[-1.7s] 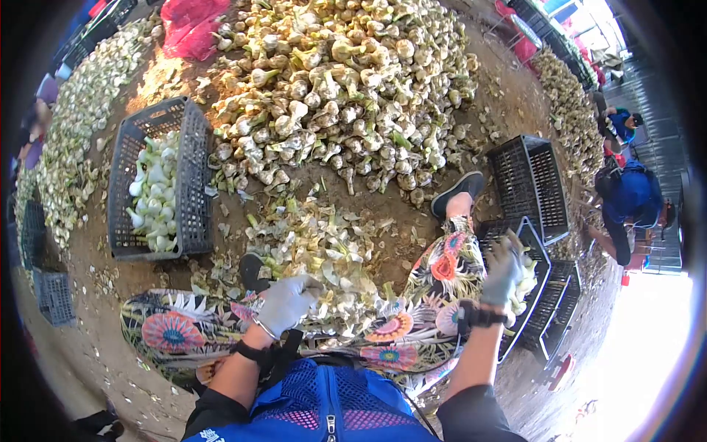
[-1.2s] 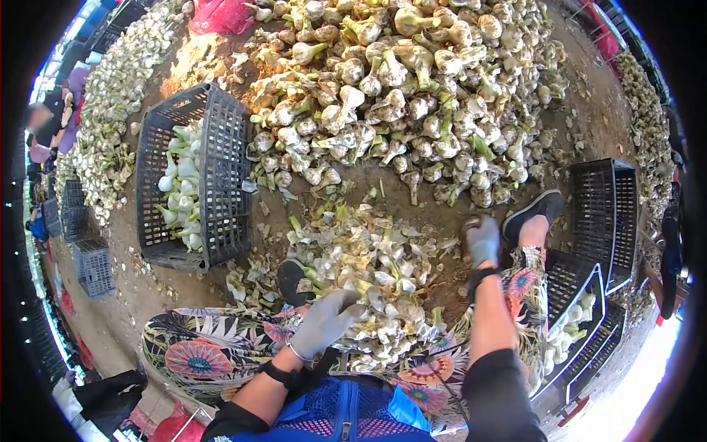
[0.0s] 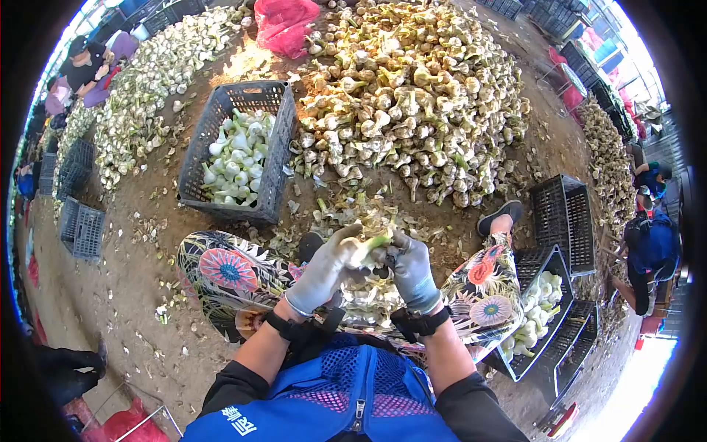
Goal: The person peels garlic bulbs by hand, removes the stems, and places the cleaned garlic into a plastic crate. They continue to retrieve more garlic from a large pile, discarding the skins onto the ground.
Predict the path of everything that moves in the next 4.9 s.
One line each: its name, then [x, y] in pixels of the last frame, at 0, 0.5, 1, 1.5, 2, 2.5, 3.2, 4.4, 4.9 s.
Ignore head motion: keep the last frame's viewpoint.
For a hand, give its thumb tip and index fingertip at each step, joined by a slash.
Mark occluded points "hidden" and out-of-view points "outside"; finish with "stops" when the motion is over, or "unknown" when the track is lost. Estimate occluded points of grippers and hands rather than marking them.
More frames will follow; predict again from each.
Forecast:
garlic bulb with green stem: [360, 252] [354, 267] [387, 247] [390, 261] [400, 266] [401, 260] [379, 253] [353, 277] [362, 275]
left hand: [354, 246]/[361, 234] [343, 244]/[370, 254] [353, 251]/[355, 253] [363, 260]/[376, 238] [380, 268]/[384, 253] [379, 274]/[382, 260] [386, 270]/[374, 233] [349, 250]/[361, 272] [356, 251]/[364, 253]
right hand: [377, 250]/[375, 247] [390, 249]/[402, 227] [398, 249]/[396, 237] [407, 254]/[401, 243] [414, 240]/[397, 237] [425, 239]/[403, 236] [400, 243]/[391, 240] [368, 271]/[374, 257] [384, 266]/[384, 252]

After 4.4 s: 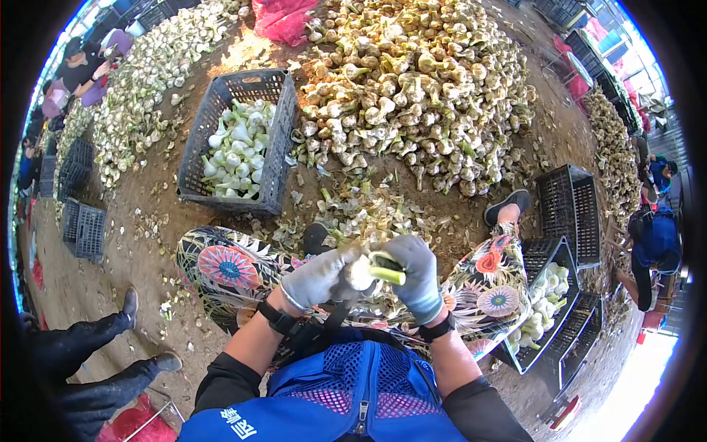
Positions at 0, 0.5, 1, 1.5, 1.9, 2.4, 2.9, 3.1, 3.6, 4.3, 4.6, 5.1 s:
garlic bulb with green stem: [360, 273] [369, 270] [410, 254] [410, 253] [393, 257] [414, 247] [384, 243] [383, 241] [373, 239] [368, 235] [369, 231] [365, 230]
left hand: [356, 245]/[368, 267] [363, 245]/[371, 247] [345, 279]/[347, 265] [388, 286]/[383, 284] [371, 267]/[380, 262] [388, 302]/[381, 300] [378, 240]/[382, 229] [376, 241]/[374, 225] [368, 237]/[365, 223] [366, 234]/[361, 222] [366, 234]/[364, 219] [357, 231]/[358, 216]
right hand: [376, 266]/[382, 251] [393, 260]/[392, 245] [433, 243]/[425, 241] [426, 248]/[427, 239] [410, 257]/[419, 247] [429, 241]/[424, 238] [419, 235]/[405, 235] [400, 246]/[389, 254] [394, 247]/[387, 248] [379, 242]/[380, 244] [382, 245]/[381, 243] [372, 249]/[371, 248]

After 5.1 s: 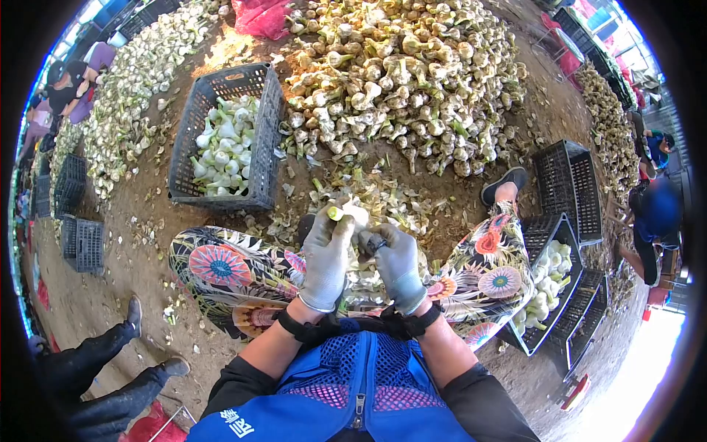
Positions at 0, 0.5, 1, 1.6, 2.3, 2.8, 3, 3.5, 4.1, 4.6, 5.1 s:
garlic bulb with green stem: [355, 217] [349, 222] [327, 224] [319, 224] hidden hidden hidden hidden hidden hidden hidden
garlic bulb with brownish skin: hidden hidden hidden hidden hidden hidden hidden [356, 183] [353, 206] [355, 212] [350, 220]
left hand: [345, 218]/[346, 203] [337, 216]/[341, 200] [309, 205]/[329, 202] [301, 200]/[328, 189] [366, 217]/[367, 217] [353, 211]/[353, 216] [357, 197]/[355, 214] [358, 195]/[342, 180] [346, 207]/[353, 193] [347, 216]/[351, 200] [329, 209]/[354, 216]
right hand: [363, 236]/[363, 235] [368, 230]/[375, 226] [387, 244]/[391, 228] [368, 265]/[370, 250] [544, 275]/[566, 258] [374, 182]/[369, 175] [357, 154]/[350, 140] [362, 181]/[358, 178] [375, 200]/[373, 199] [370, 215]/[370, 206] [371, 223]/[370, 197]

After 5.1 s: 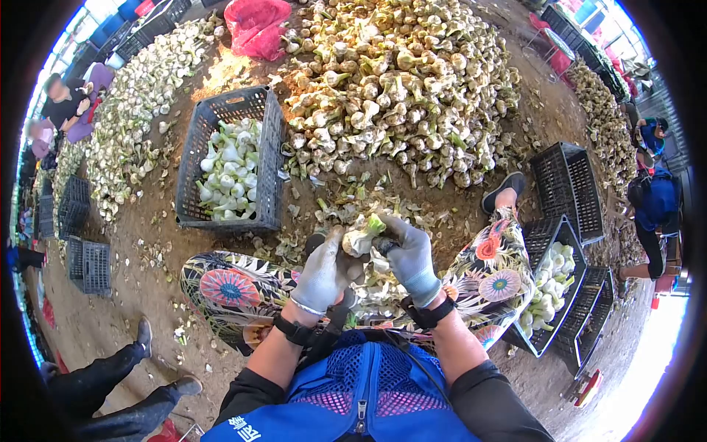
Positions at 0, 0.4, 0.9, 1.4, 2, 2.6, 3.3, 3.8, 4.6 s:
garlic bulb with brownish skin: [357, 241] [377, 241] hidden hidden hidden hidden hidden hidden hidden
small garlic bulb: [340, 167] [339, 168] [338, 169] [337, 171] [351, 221] [365, 234] [368, 259] [373, 256] [396, 242]
left hand: [336, 231]/[360, 237] [367, 248]/[364, 231] [357, 233]/[358, 224] [351, 217]/[344, 219] [360, 228]/[348, 212] [369, 237]/[365, 216] [355, 236]/[375, 265] [363, 232]/[373, 232] [356, 249]/[356, 224]
right hand: [377, 243]/[375, 218] [399, 239]/[394, 229] [457, 181]/[450, 178] [341, 178]/[338, 167] [370, 215]/[375, 209] [383, 228]/[383, 226] [384, 254]/[380, 236] [390, 252]/[390, 238] [410, 246]/[408, 233]

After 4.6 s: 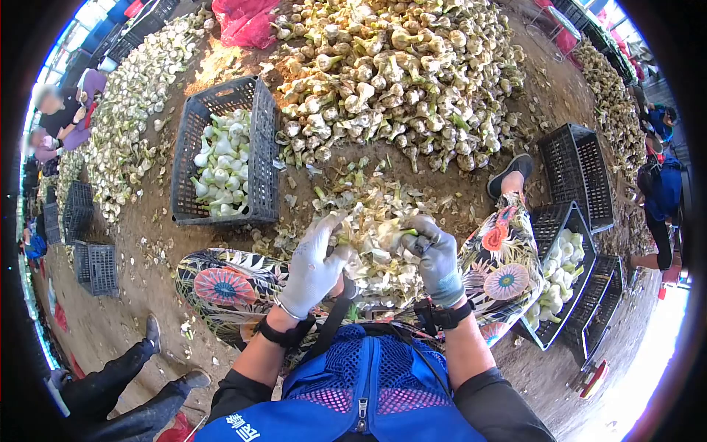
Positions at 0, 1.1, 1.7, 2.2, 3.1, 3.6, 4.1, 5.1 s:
small garlic bulb: [390, 235] [380, 238] [384, 252] [400, 237] [404, 244] [229, 190] hidden hidden
left hand: [347, 245]/[345, 219] [362, 251]/[367, 233] [366, 255]/[369, 251] [378, 285]/[371, 281] [370, 257]/[367, 227] [224, 191]/[242, 182] [302, 148]/[298, 135] [389, 231]/[383, 206]
right hand: [405, 240]/[403, 226] [385, 251]/[393, 232] [400, 241]/[399, 233] [428, 226]/[415, 224] [428, 237]/[421, 234] [412, 212]/[402, 213] [425, 210]/[420, 213] [425, 204]/[414, 200]

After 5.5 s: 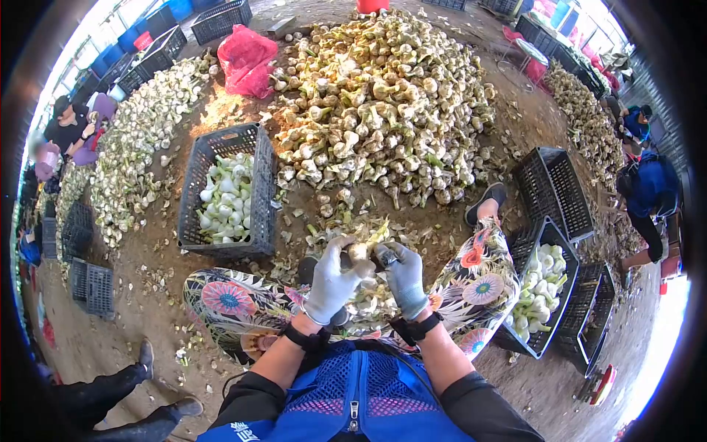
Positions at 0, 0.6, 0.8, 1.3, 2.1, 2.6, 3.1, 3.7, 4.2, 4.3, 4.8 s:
garlic bulb with long green stem: [359, 253] [357, 253] [349, 255] [353, 252] [363, 279] [403, 258] [391, 262] [383, 264] [394, 264] [389, 264] [394, 259]
left hand: [374, 268]/[355, 240] [360, 256]/[355, 241] [337, 250]/[353, 248] [355, 250]/[352, 240] [359, 264]/[374, 271] [349, 286]/[352, 276] [372, 282]/[372, 277] [362, 271]/[369, 254] [370, 284]/[368, 279] [368, 271]/[366, 263] [380, 296]/[376, 292]
right hand: [378, 247]/[375, 245] [378, 253]/[375, 243] [374, 257]/[370, 249] [371, 256]/[371, 248] [378, 268]/[380, 252] [422, 246]/[412, 252] [407, 251]/[397, 252] [403, 252]/[397, 252] [400, 252]/[395, 246] [403, 249]/[390, 250] [415, 247]/[397, 245]

